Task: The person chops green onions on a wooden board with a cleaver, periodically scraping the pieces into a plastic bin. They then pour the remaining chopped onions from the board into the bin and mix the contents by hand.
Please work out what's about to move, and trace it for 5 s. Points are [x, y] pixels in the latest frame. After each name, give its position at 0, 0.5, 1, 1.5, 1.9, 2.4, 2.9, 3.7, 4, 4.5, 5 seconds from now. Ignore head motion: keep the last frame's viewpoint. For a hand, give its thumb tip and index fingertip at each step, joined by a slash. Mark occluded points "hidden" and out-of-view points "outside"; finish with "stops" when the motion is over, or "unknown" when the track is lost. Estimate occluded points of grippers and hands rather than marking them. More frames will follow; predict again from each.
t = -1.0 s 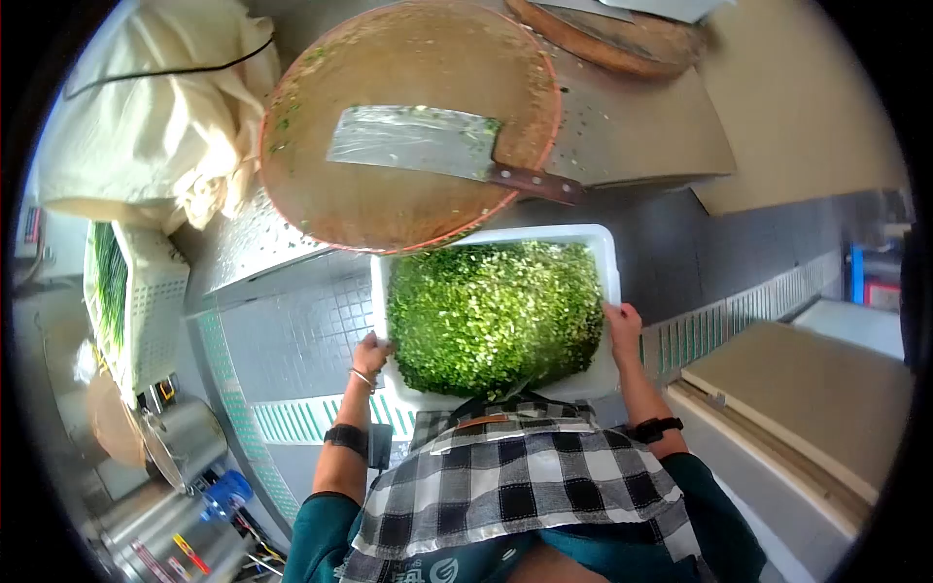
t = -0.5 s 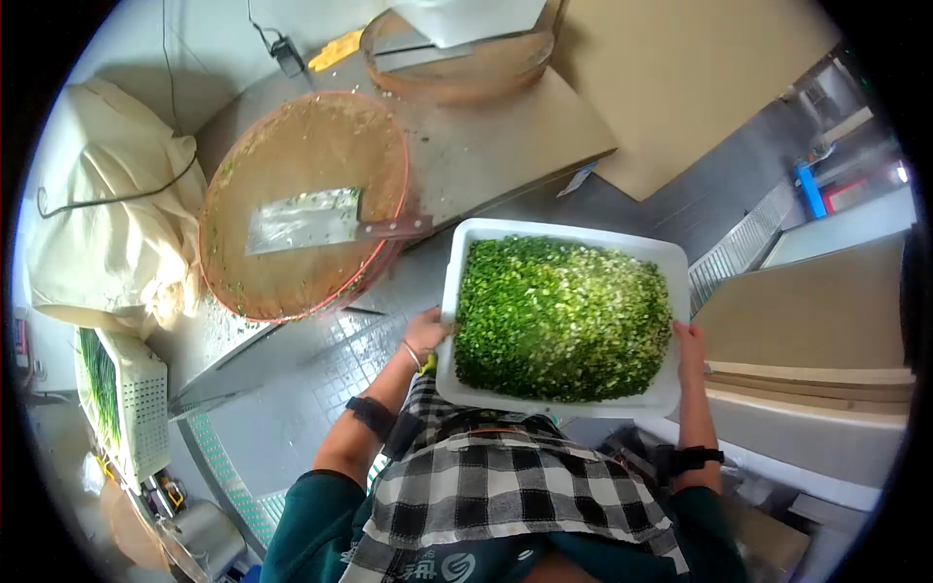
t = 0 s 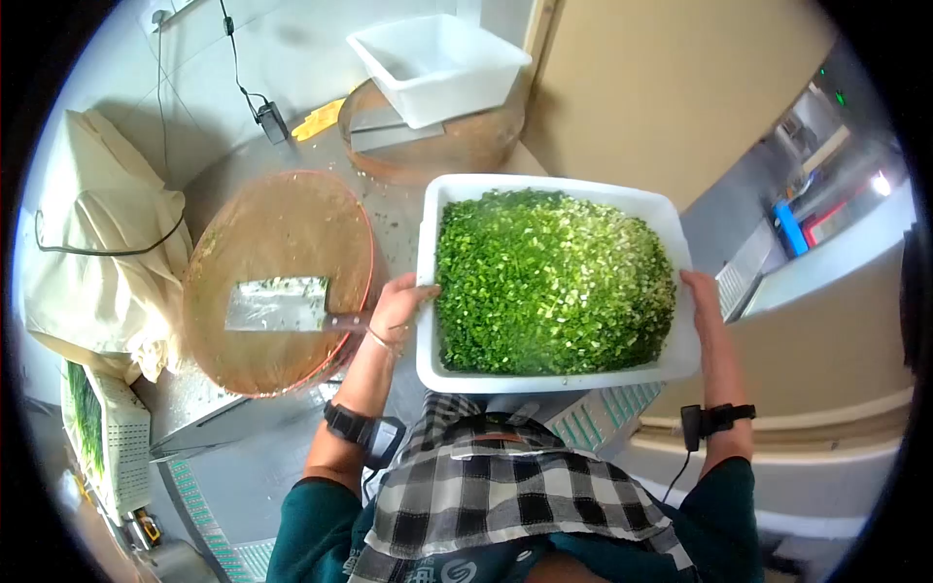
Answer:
white plastic bin of green onions: [555, 283] [537, 230] stops
chopped green onions: [554, 283] [537, 218] [540, 230] [564, 201] [565, 200] [536, 227] [560, 206] [560, 206] [554, 209] stops
left hand: [434, 286]/[437, 277] [424, 238]/[424, 236] [479, 199]/[438, 164] [621, 206]/[598, 166] [557, 200]/[536, 168] [504, 228]/[496, 201] [589, 238]/[569, 195] [607, 188]/[596, 160] [601, 187]/[593, 166] [631, 234]/[621, 208] [540, 185]/[528, 159]
right hand: [681, 269]/[679, 272] [643, 193]/[643, 199] [631, 183]/[634, 191] [632, 184]/[634, 190] [632, 179]/[634, 186] [631, 180]/[635, 189] [631, 182]/[633, 189] [607, 172]/[605, 152] [601, 168]/[599, 158] [631, 224]/[626, 200] [590, 194]/[583, 169]

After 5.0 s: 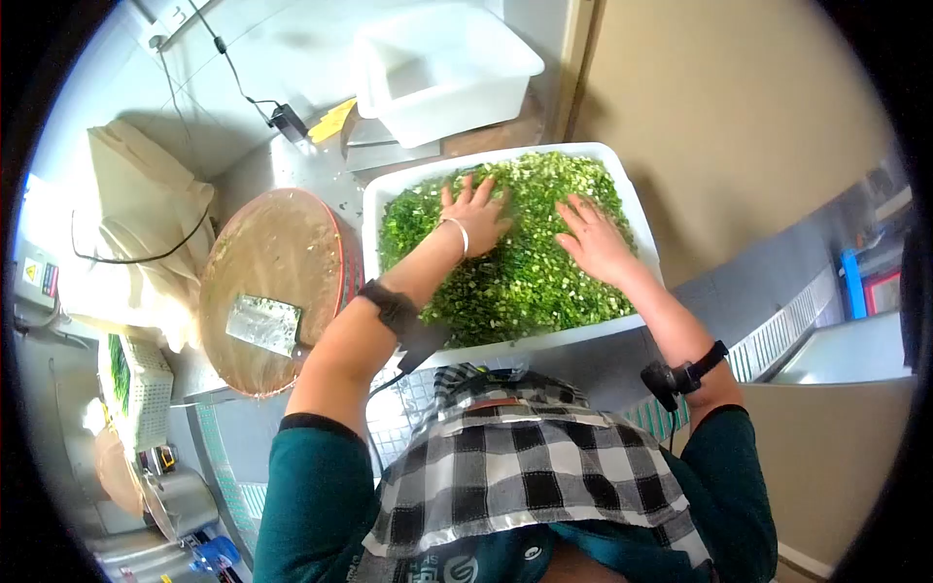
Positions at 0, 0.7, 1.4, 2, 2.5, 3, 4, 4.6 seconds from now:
left hand: [507, 217]/[503, 184] [468, 266]/[457, 224] [519, 229]/[510, 183] [546, 244]/[532, 198] [528, 223]/[539, 212] [541, 210]/[545, 204] [501, 155]/[542, 160] [538, 194]/[556, 181]
right hand: [560, 233]/[561, 200] [542, 276]/[539, 228] unknown

